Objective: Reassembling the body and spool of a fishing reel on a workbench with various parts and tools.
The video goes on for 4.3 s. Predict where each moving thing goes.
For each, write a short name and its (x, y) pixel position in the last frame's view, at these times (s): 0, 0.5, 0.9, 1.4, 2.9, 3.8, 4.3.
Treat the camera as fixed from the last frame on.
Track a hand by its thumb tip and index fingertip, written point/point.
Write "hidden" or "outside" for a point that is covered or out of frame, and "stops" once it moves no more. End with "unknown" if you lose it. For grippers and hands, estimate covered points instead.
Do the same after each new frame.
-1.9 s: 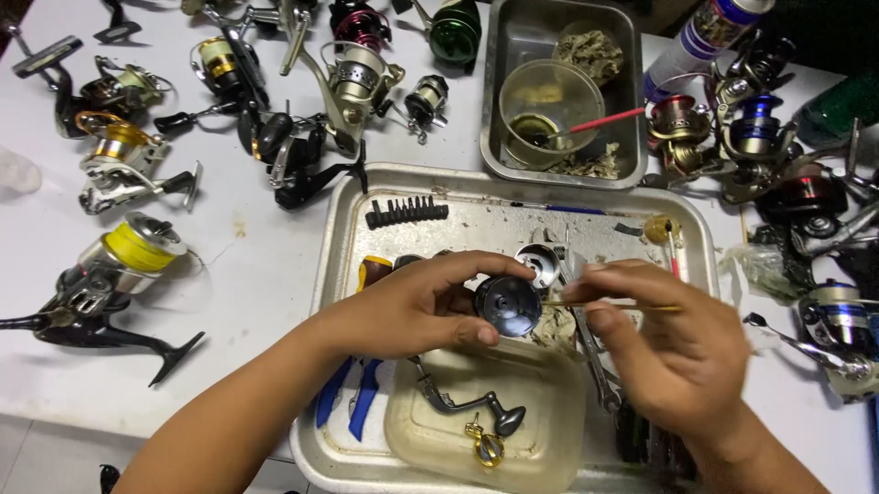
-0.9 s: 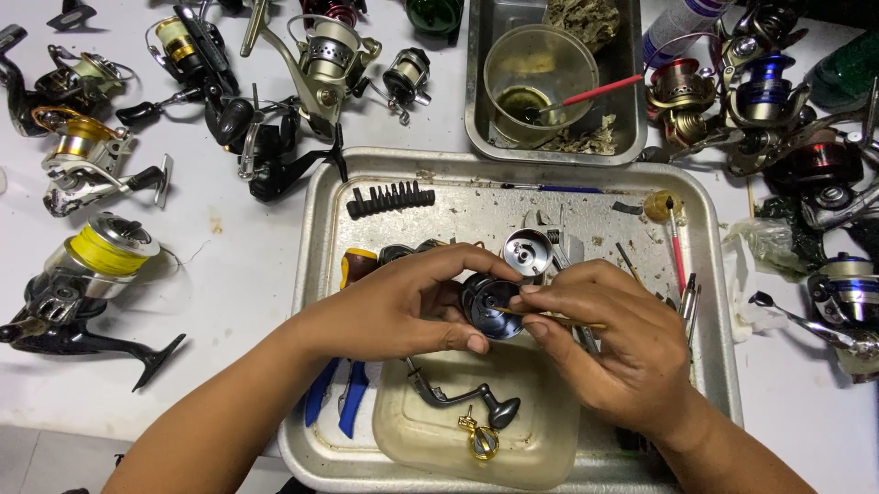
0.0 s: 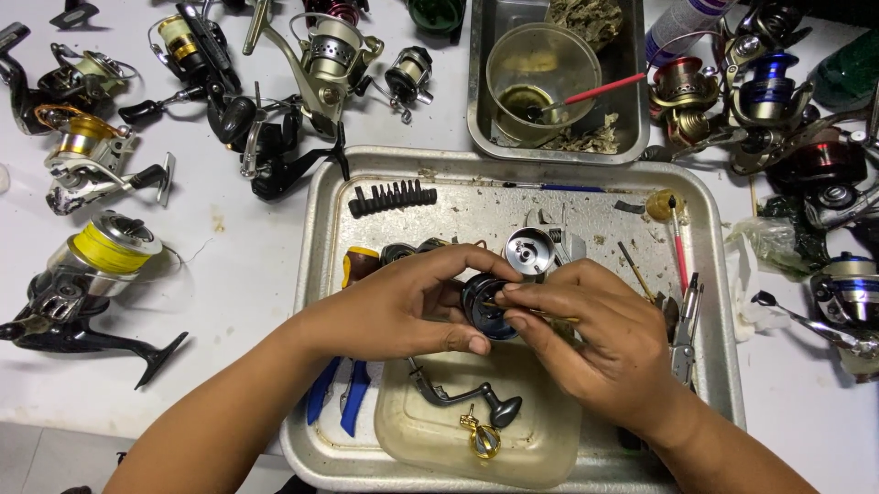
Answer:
dark blue-grey reel spool: (489, 305) (491, 306) (498, 310) (484, 310) (489, 300) (471, 293) (467, 276)
thin wooden stick: (547, 314) (549, 316) (527, 330) (502, 347) hidden hidden hidden
left hand: (487, 347)/(514, 280) (487, 348)/(518, 280) (489, 356)/(520, 287) (490, 360)/(520, 286) (483, 332)/(512, 273) (493, 319)/(495, 308) (491, 315)/(498, 300)
right hand: (509, 316)/(512, 293) (519, 321)/(519, 294) (568, 316)/(538, 303) (498, 313)/(515, 333) (516, 304)/(511, 305) (520, 301)/(511, 306) (518, 297)/(512, 297)

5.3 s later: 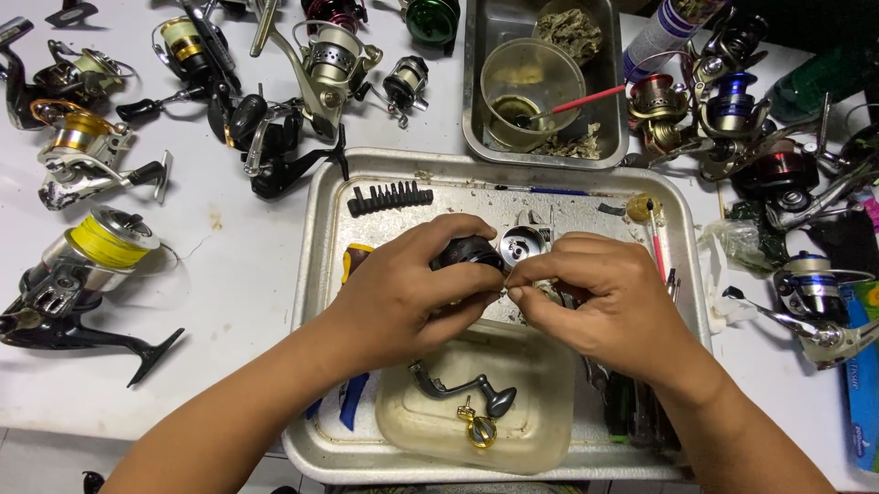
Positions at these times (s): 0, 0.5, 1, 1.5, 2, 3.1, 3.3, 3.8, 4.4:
dark blue-grey reel spool: (470, 261) (465, 258) (468, 271) (456, 244) (459, 297) (483, 352) stops
black and silver spool with copper rings: (521, 247) (521, 247) (521, 247) (521, 247) (521, 247) (521, 247) (521, 247) (519, 254) (570, 261)
left hand: (490, 296)/(498, 280) (488, 294)/(495, 281) (493, 297)/(498, 288) (475, 279)/(462, 203) (462, 357)/(492, 282) (524, 272)/(528, 255) (509, 263)/(546, 222) (490, 271)/(524, 238) (556, 299)/(575, 235)
right hand: (511, 287)/(509, 287) (515, 294)/(512, 294) (505, 299)/(507, 290) (548, 331)/(541, 329) (550, 360)/(546, 359) (584, 278)/(578, 272) (583, 276)/(576, 272) (585, 267)/(583, 261) (609, 267)/(608, 262)

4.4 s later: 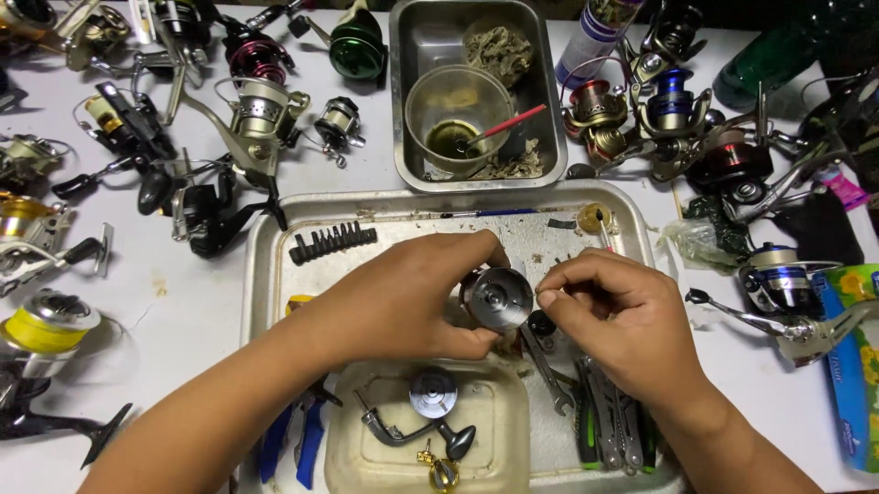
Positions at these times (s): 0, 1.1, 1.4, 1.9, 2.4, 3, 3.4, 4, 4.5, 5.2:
black and silver spool with copper rings: (497, 298) (474, 315) (473, 315) (475, 313) stops
left hand: (485, 340)/(499, 270) (483, 357)/(472, 294) (480, 358)/(473, 293) (482, 348)/(473, 289) (481, 342)/(477, 291) (493, 346)/(471, 284) (492, 348)/(473, 288) stops
right hand: (541, 298)/(539, 293) (487, 313)/(484, 303) (486, 311)/(481, 300) (486, 308)/(484, 298) (487, 304)/(484, 296) (494, 307)/(493, 297) (488, 303)/(487, 293) (490, 303)/(490, 297) (489, 307)/(487, 297) (494, 305)/(495, 302)

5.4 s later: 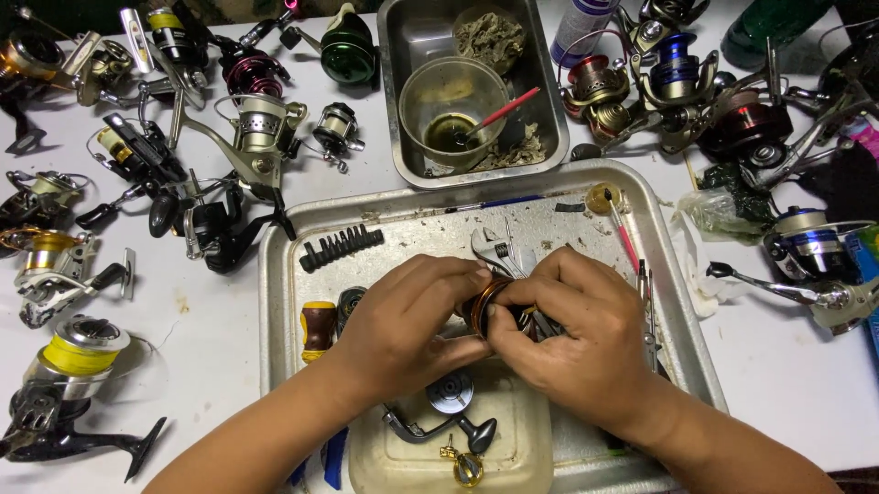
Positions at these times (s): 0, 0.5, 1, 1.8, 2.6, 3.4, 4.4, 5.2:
black and silver spool with copper rings: (486, 303) (483, 302) (479, 294) (454, 277) (453, 281) (461, 300) (450, 301) (452, 304)
left hand: (497, 346)/(480, 283) (502, 343)/(479, 281) (501, 345)/(479, 259) (490, 308)/(483, 275) (485, 309)/(483, 293) (503, 352)/(459, 254) (499, 361)/(447, 256) (491, 363)/(444, 260)
right hand: (499, 300)/(503, 298) (496, 294)/(501, 289) (506, 303)/(497, 296) (515, 292)/(511, 290) (502, 299)/(497, 296) (489, 307)/(480, 296) (471, 304)/(466, 292) (469, 301)/(470, 296)

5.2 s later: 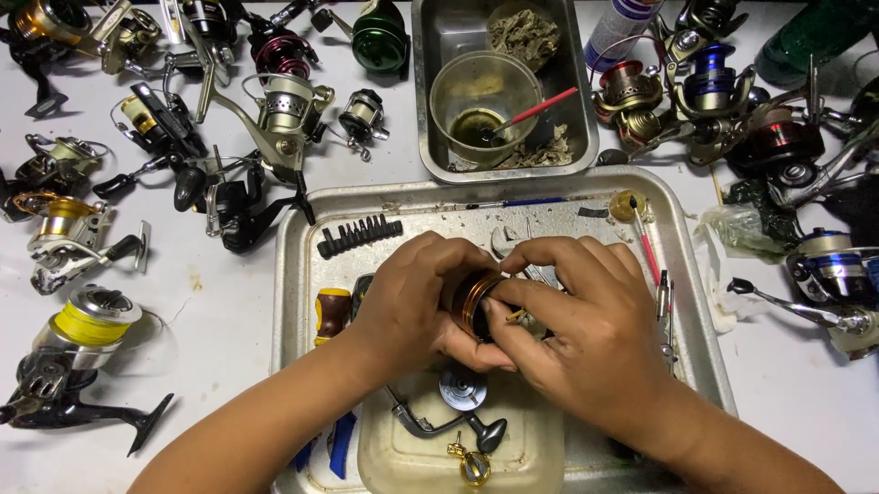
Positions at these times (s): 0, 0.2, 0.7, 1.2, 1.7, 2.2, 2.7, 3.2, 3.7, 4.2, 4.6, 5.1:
black and silver spool with copper rings: (475, 301) (477, 305) (479, 306) (477, 302) (487, 281) (489, 282) (489, 270) (495, 265) (500, 271) stops
thin wooden stick: (516, 316) (515, 323) (518, 322) (534, 333) (541, 330) (541, 332) (582, 336) (578, 335) (537, 327) stops
left hand: (510, 362)/(471, 255) (515, 354)/(478, 264) (518, 343)/(474, 266) (513, 352)/(495, 263) (508, 324)/(498, 247) (509, 318)/(496, 250) (513, 317)/(493, 237) (507, 312)/(493, 238) (505, 308)/(504, 247) (501, 311)/(508, 247) stops
right hand: (496, 298)/(496, 293) (493, 302)/(501, 305) (501, 300)/(506, 305) (504, 307)/(506, 296) (520, 298)/(512, 282) (518, 296)/(513, 282) (534, 299)/(527, 287) (531, 290)/(532, 277) (517, 277)/(521, 270) (520, 274)/(520, 269) stops

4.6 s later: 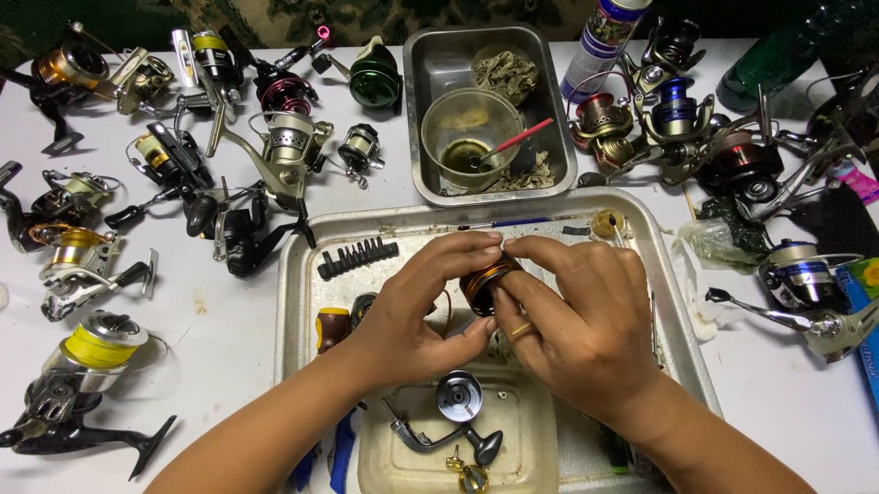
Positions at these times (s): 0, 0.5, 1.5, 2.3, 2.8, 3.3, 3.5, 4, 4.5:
thin wooden stick: (521, 331) (521, 326) (529, 326) (532, 328) (543, 329) (547, 331) (548, 331) (547, 335) (535, 338)
left hand: (489, 318)/(495, 256) (492, 319)/(498, 258) (490, 318)/(489, 263) (492, 327)/(475, 281) (489, 333)/(467, 271) stops

